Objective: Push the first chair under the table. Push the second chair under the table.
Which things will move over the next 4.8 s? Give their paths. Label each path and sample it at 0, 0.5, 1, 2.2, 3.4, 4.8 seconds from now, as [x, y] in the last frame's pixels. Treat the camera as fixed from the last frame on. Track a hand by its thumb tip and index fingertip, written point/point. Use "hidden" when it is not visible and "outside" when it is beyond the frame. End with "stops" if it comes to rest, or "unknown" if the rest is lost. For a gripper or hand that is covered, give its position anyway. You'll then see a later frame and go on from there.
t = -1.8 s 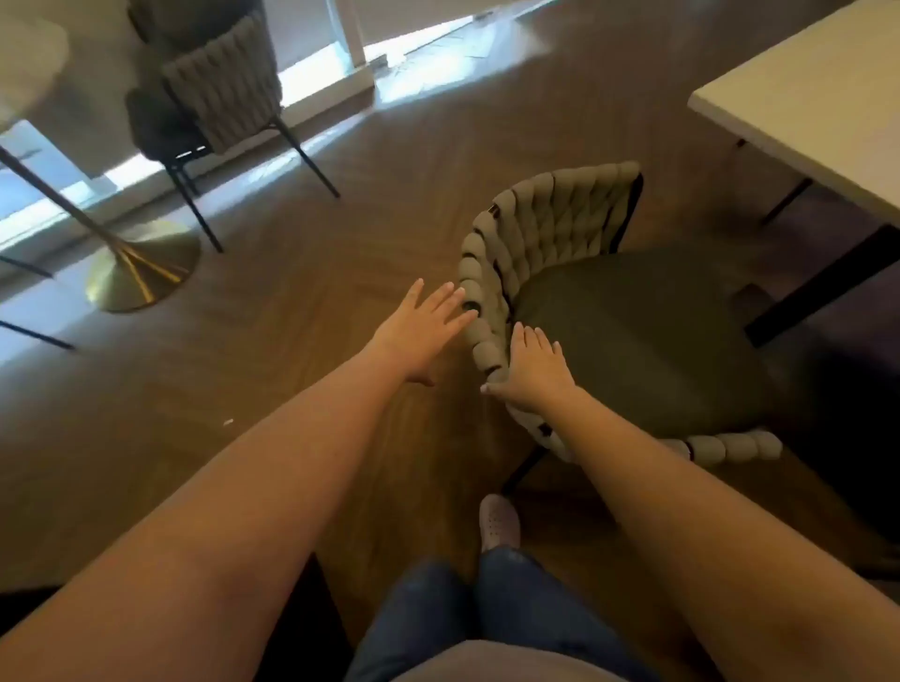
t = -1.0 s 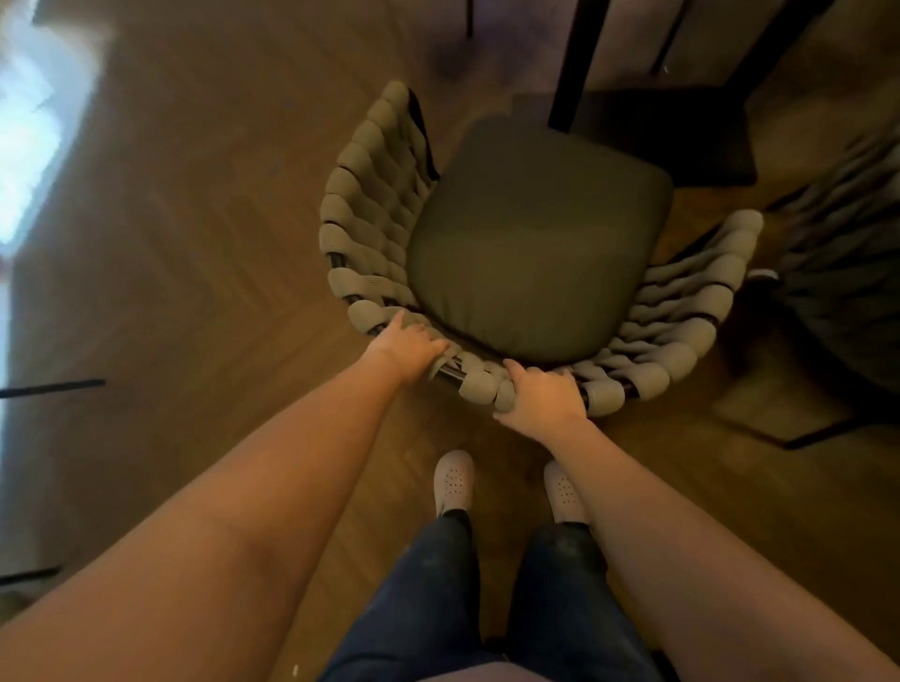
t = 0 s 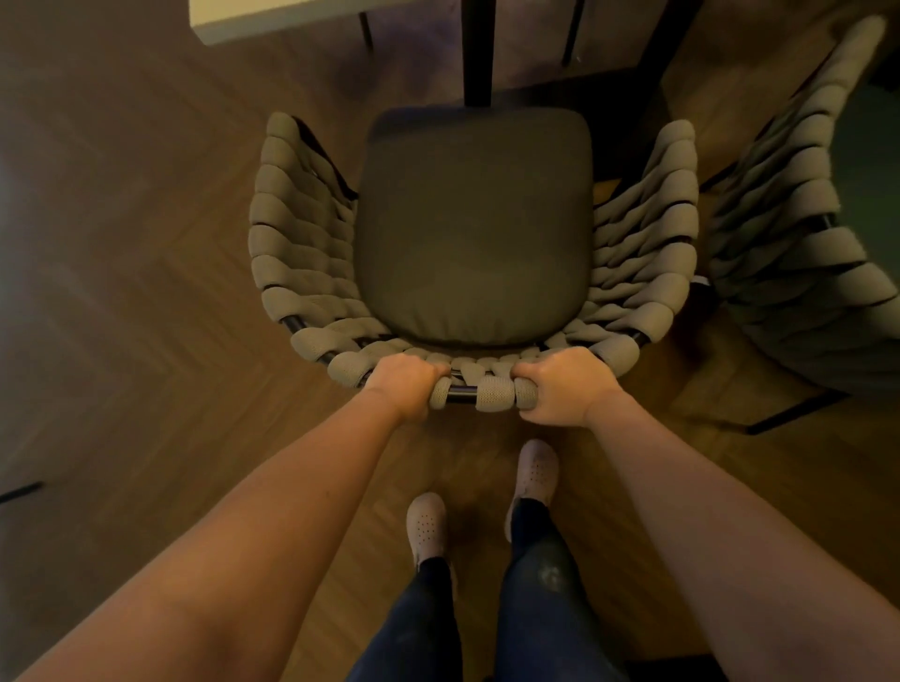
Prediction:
woven-back chair with olive seat: [472, 250] [489, 211] [487, 209] [518, 166] [534, 136] [522, 129]
left hand: [435, 390]/[450, 368] [463, 353]/[477, 330] [422, 314]/[390, 302] [393, 241]/[364, 265] [428, 181]/[403, 209] [750, 198]/[699, 158]
right hand: [513, 401]/[513, 381] [546, 355]/[539, 332] [596, 296]/[619, 264] [690, 228]/[720, 228] [708, 165]/[734, 172] outside

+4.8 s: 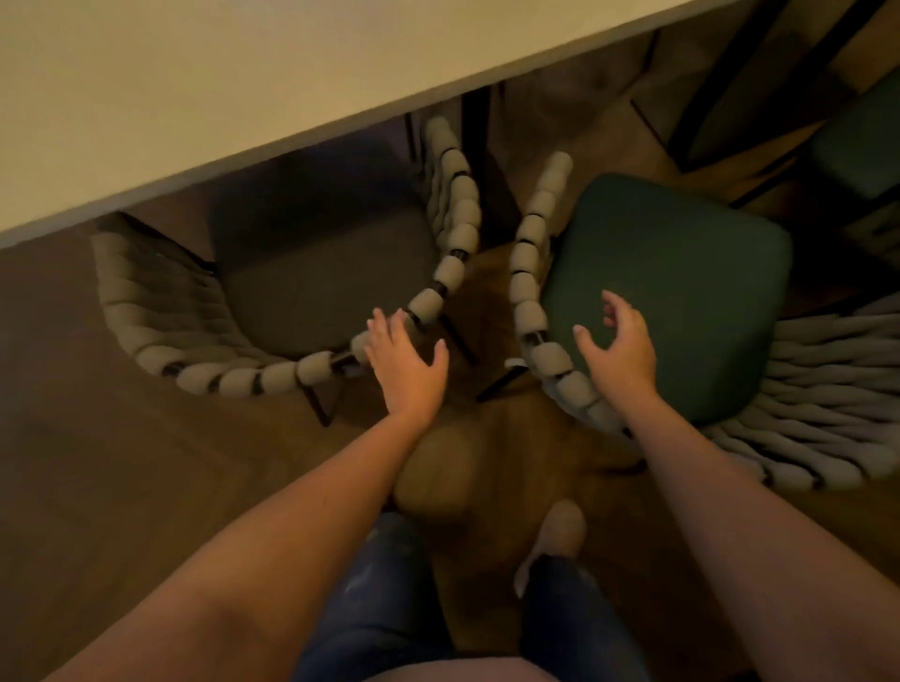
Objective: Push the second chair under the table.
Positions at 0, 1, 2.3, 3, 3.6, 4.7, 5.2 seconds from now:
woven-back chair with green seat: [682, 323] [640, 319] [624, 249] [636, 243] [623, 216] [587, 181] [587, 170]
left hand: [440, 338]/[396, 307] [600, 406]/[604, 391] [742, 361]/[735, 339] [748, 337]/[749, 312] [713, 293]/[720, 268] [638, 230]/[645, 208] [634, 234]/[625, 220]
right hand: [579, 322]/[605, 288] [732, 475]/[713, 446] [855, 315]/[810, 308] [861, 305]/[817, 296] [821, 272]/[786, 265] [745, 199]/[710, 194] [745, 200]/[708, 193]

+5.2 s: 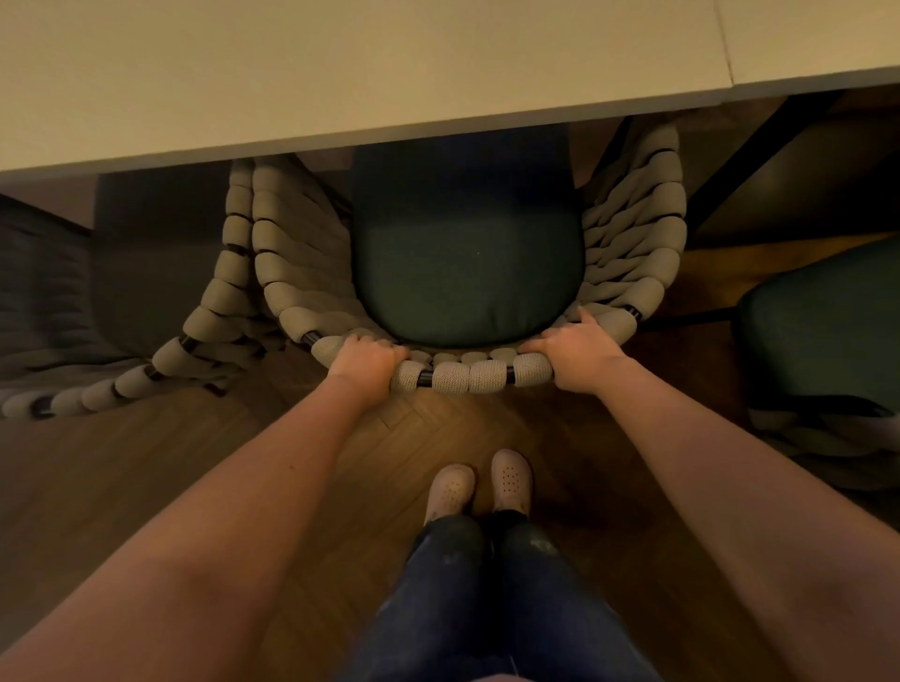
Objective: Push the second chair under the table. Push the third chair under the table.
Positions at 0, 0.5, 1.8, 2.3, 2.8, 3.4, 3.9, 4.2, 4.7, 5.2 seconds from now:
woven-back chair with green seat: [827, 359] [827, 359] outside outside [874, 378] [793, 339] [785, 335] [786, 318] [777, 280] [764, 232]
left hand: [394, 375]/[407, 350] [559, 450]/[602, 394] outside outside outside outside outside outside outside [891, 373]/[878, 346]
right hand: [548, 374]/[519, 348] [611, 422]/[636, 349] outside outside outside outside outside outside outside outside

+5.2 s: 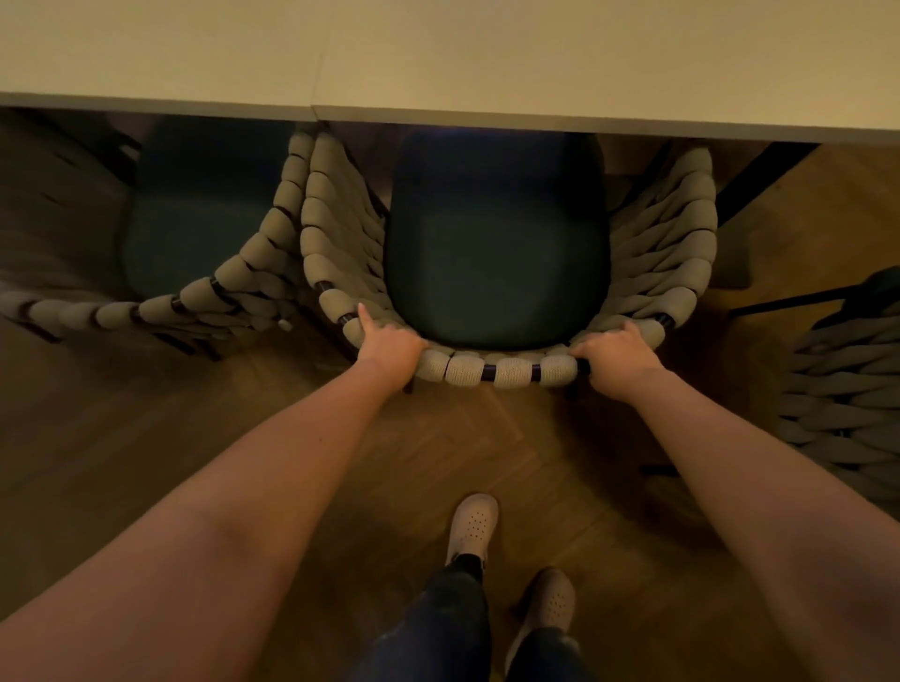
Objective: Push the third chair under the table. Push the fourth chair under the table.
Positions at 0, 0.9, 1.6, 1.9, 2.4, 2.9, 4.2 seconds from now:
woven-back chair with green seat: [847, 394] [847, 394] [847, 394] [847, 394] outside outside outside
left hand: [406, 360]/[423, 340] [419, 366]/[429, 327] [744, 508]/[802, 448] outside outside outside outside
right hand: [588, 370]/[563, 353] [586, 366]/[561, 341] [852, 522]/[880, 448] outside outside outside outside

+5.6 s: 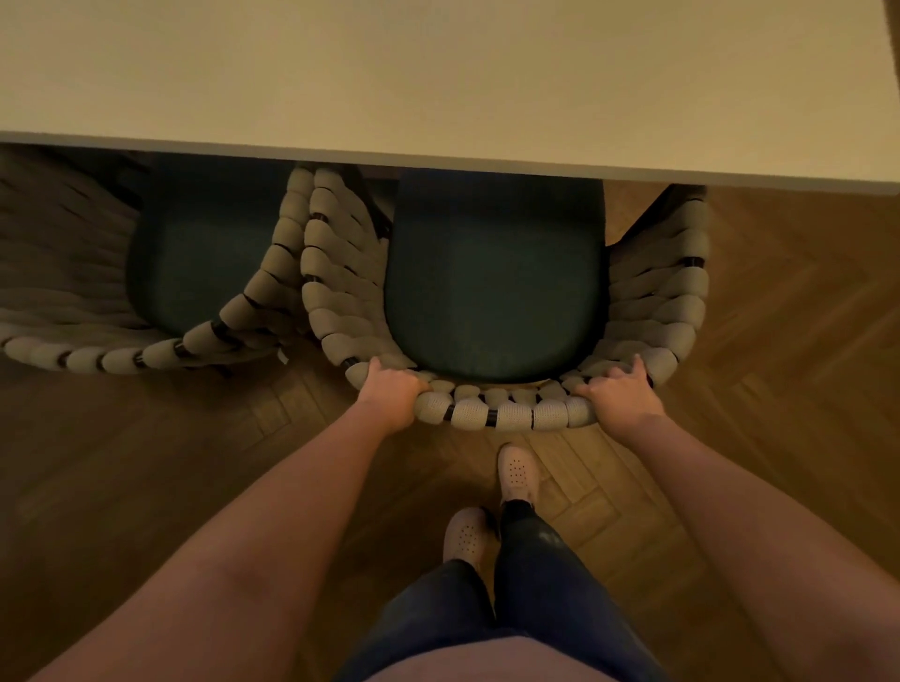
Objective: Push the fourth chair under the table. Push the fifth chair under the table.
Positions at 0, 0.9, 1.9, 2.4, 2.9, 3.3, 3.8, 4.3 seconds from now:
left hand: [413, 403]/[430, 388] [419, 387]/[437, 365] [824, 282]/[800, 228] outside/[898, 86] outside outside outside outside
right hand: [598, 403]/[574, 387] [595, 384]/[574, 364] outside outside outside outside outside outside

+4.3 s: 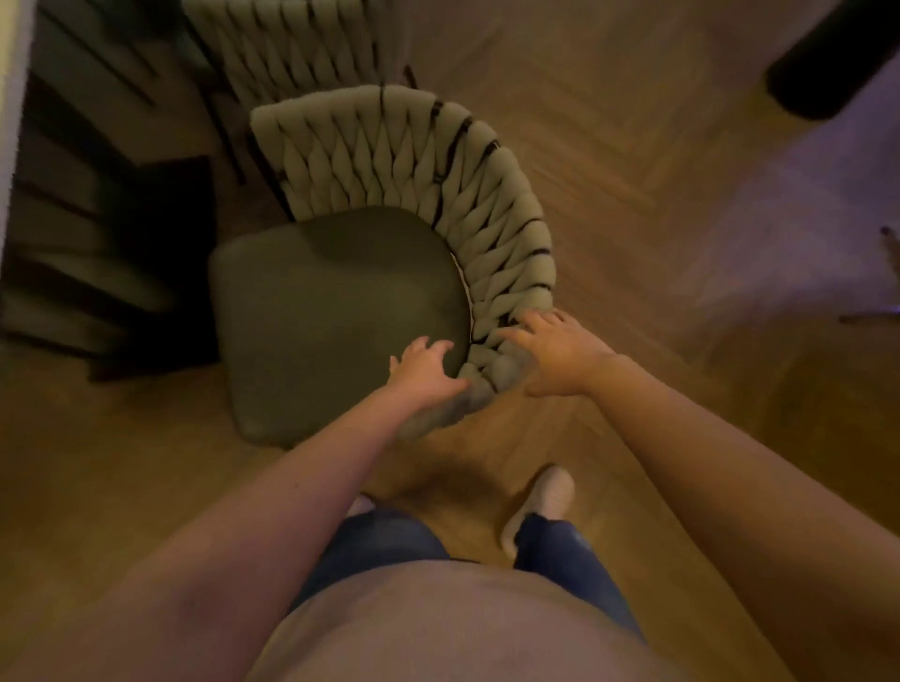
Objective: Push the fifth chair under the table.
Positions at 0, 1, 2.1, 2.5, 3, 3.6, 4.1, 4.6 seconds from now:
woven-back chair with olive seat: [380, 288] [372, 284] [290, 247] [265, 244] [264, 244] [260, 243] [248, 232] [231, 225]
left hand: [473, 380]/[450, 342] [566, 294]/[521, 293] [403, 282]/[393, 275] [371, 270]/[367, 266] [371, 275]/[368, 270] [360, 274]/[354, 264] [354, 248]/[345, 240] [338, 229]/[332, 229]
right hand: [518, 389]/[495, 325] [520, 184]/[493, 201] [412, 156]/[400, 166] [382, 149]/[375, 161] [371, 131]/[354, 151] [359, 124]/[353, 142] [341, 102]/[332, 119] [330, 94]/[315, 111]

